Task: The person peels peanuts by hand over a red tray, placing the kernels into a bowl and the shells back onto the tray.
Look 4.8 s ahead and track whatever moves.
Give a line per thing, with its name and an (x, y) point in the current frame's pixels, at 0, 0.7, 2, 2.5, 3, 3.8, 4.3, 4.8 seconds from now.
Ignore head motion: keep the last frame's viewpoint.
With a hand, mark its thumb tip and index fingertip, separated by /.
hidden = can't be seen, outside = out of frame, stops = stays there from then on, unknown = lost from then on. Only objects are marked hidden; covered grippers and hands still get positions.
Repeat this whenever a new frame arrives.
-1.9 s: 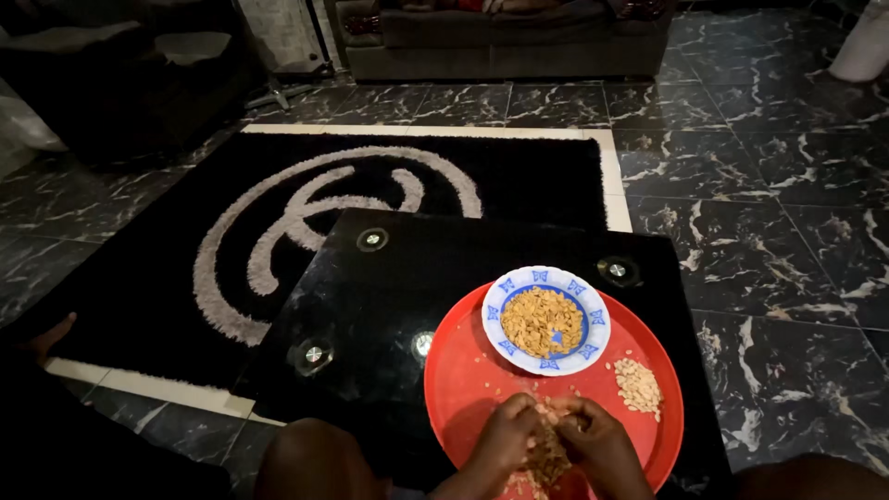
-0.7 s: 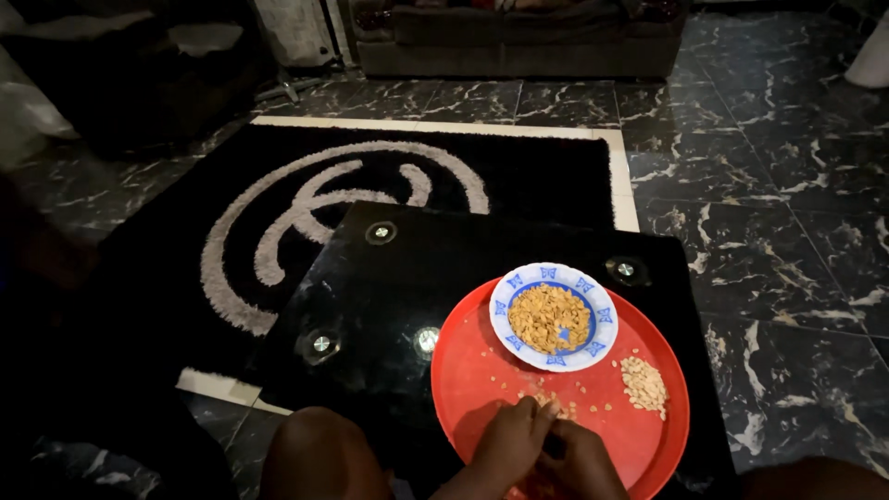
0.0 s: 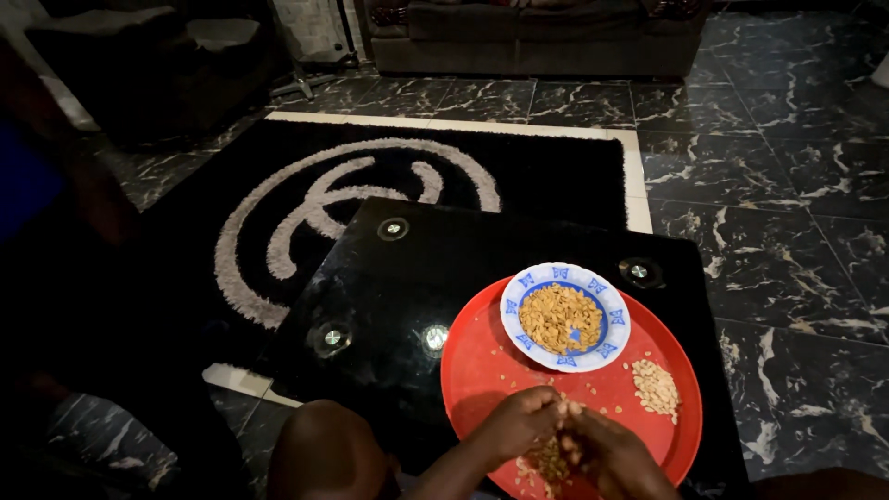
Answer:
left hand: (565, 404)/(567, 418) (564, 417)/(563, 415) (552, 394)/(543, 425) (564, 413)/(550, 418) (556, 412)/(551, 414) (559, 396)/(556, 402) (553, 406)/(554, 398) (559, 401)/(565, 412)
right hand: (581, 410)/(564, 416) (576, 405)/(569, 428) (605, 409)/(584, 406) (553, 444)/(552, 441) (566, 415)/(564, 429) (578, 401)/(581, 425) (567, 413)/(565, 412) (573, 405)/(565, 408)

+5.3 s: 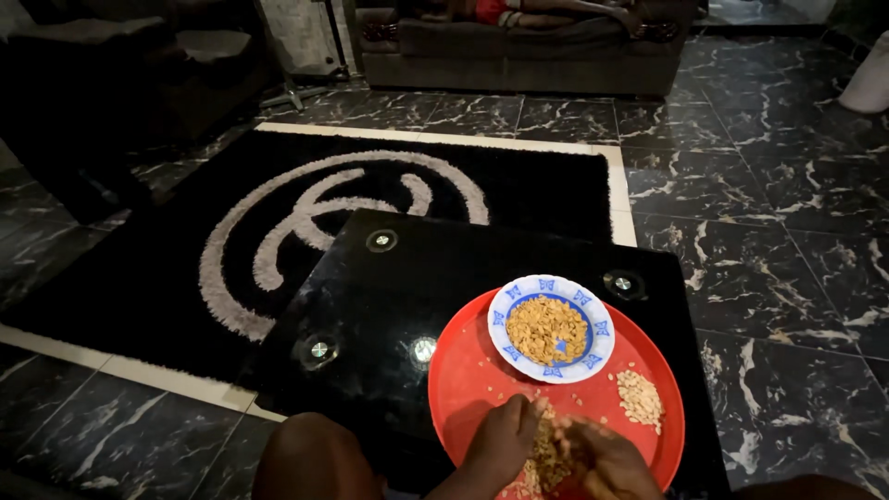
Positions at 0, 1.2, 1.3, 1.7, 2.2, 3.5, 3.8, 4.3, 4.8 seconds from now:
small handful of peanuts: (542, 410) (554, 435) (549, 429) (551, 423) (549, 436) (557, 429) (556, 431) (545, 417) (555, 417)
left hand: (539, 406)/(524, 421) (555, 435)/(536, 433) (548, 424)/(535, 435) (546, 421)/(544, 435) (546, 419)/(530, 434) (554, 429)/(550, 435) (553, 435)/(550, 435) (546, 421)/(542, 421) (547, 418)/(545, 420)
right hand: (586, 422)/(570, 420) (533, 459)/(530, 452) (527, 459)/(523, 450) (560, 432)/(556, 435) (543, 465)/(538, 456) (566, 431)/(559, 439) (569, 431)/(563, 443) (573, 427)/(563, 428) (569, 417)/(567, 427)

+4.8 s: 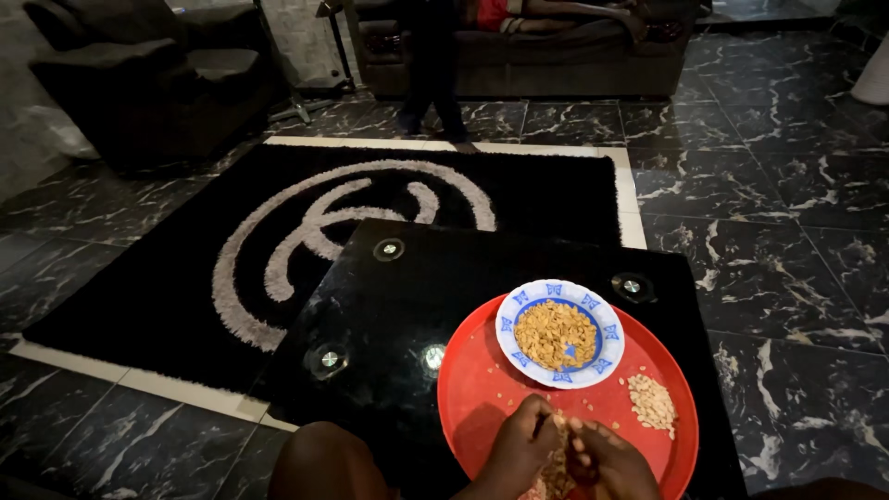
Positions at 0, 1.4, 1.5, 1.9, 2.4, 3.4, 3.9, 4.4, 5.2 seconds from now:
small handful of peanuts: (564, 422) (551, 434) (556, 439) (552, 451) (561, 440) stops
left hand: (556, 423)/(554, 425) (552, 414)/(538, 427) (556, 429)/(537, 444) (547, 434)/(552, 447) (560, 437)/(556, 441) (556, 438)/(553, 437) (553, 440)/(558, 442) (551, 434)/(546, 442) (554, 435)/(547, 445)
right hand: (578, 423)/(577, 433) (552, 465)/(547, 465) (546, 474)/(552, 453) (550, 452)/(552, 460) (574, 442)/(563, 445) (571, 439)/(566, 441) (569, 441)/(563, 442) (584, 433)/(577, 438) (567, 442)/(565, 442)

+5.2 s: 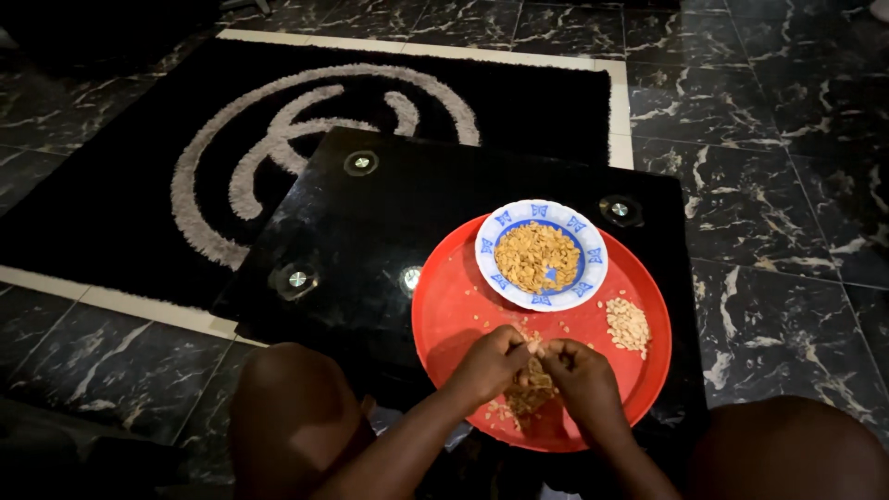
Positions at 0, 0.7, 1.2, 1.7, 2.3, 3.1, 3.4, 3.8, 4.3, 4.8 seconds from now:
left hand: (532, 348)/(524, 357) (543, 376)/(545, 361) (535, 342)/(533, 346) (536, 351)/(530, 345) (505, 315)/(511, 353) (524, 333)/(529, 353) (545, 345)/(543, 352) (543, 360)/(536, 361) (538, 341)/(537, 346) (539, 341)/(537, 357)
right hand: (544, 354)/(543, 355) (554, 363)/(548, 374) (551, 341)/(554, 354) (548, 345)/(540, 359) (567, 348)/(554, 346) (540, 360)/(532, 361) (551, 351)/(544, 349) (547, 358)/(546, 368) (552, 344)/(557, 357) (569, 346)/(555, 352)

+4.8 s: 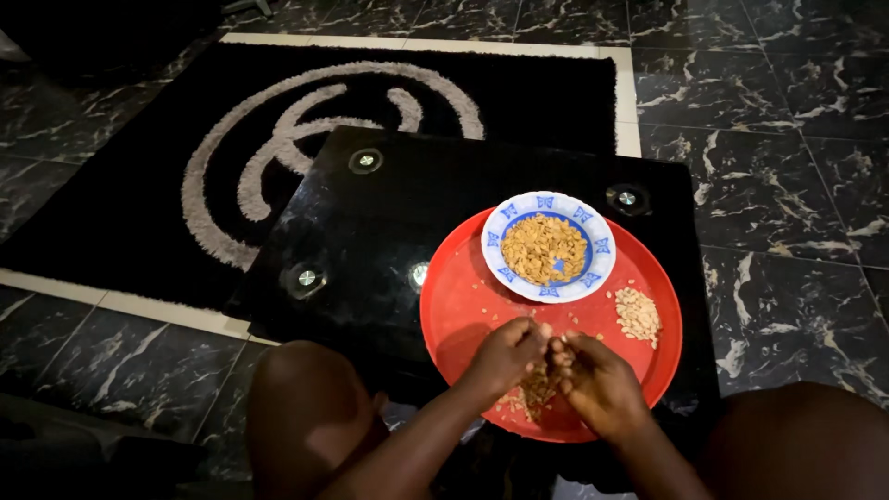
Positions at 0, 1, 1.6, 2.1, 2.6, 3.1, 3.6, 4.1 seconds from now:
small handful of peanuts: (550, 337) (503, 345) (515, 353) (518, 357) (547, 343) (550, 341) stops
left hand: (545, 330)/(544, 347) (484, 304)/(507, 315) (489, 294)/(543, 305) (493, 286)/(549, 302) (547, 344)/(537, 345) (549, 343)/(545, 346) (539, 328)/(536, 331) (543, 339)/(538, 338)
right hand: (576, 335)/(562, 341) (572, 340)/(562, 337) (552, 343)/(554, 337) (529, 362)/(532, 352) (556, 352)/(559, 340) (563, 342)/(557, 351) (558, 334)/(555, 347) (559, 331)/(551, 334)

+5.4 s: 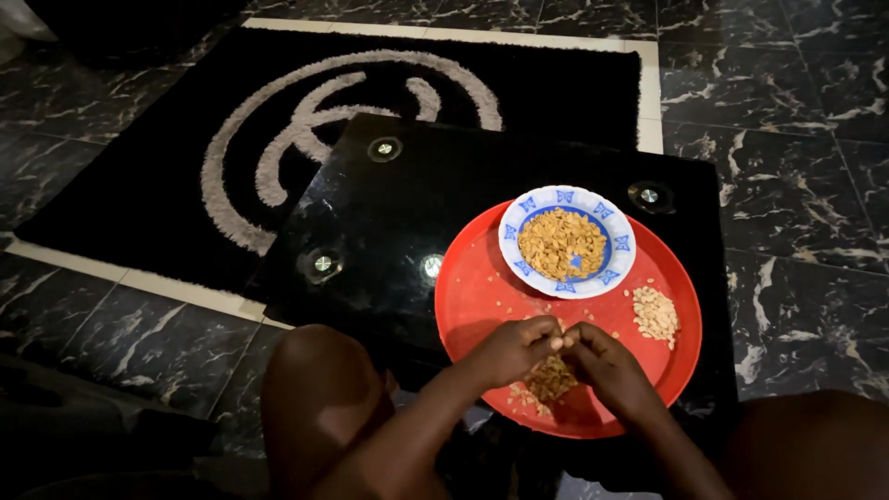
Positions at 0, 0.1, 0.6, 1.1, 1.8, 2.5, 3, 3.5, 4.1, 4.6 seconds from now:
small handful of peanuts: (563, 340) (560, 342) (570, 336) (556, 332) (579, 352) (670, 312) (671, 302) hidden hidden hidden
pinch of unpeeled peanuts: hidden hidden hidden hidden hidden hidden hidden (589, 252) (605, 234) (551, 321)
left hand: (562, 342)/(555, 350) (558, 344)/(554, 352) (568, 333)/(565, 335) (552, 331)/(556, 341) (558, 335)/(547, 332) (640, 349)/(647, 319) (559, 328)/(560, 318) (541, 280)/(544, 290) (542, 260)/(559, 289) (541, 288)/(561, 309)
right hand: (568, 342)/(560, 347) (572, 340)/(565, 351) (588, 331)/(584, 344) (568, 338)/(565, 334) (593, 330)/(585, 342) (729, 292)/(701, 274) (607, 327)/(608, 324) (599, 258)/(601, 235) (601, 237)/(606, 227) (561, 322)/(552, 302)

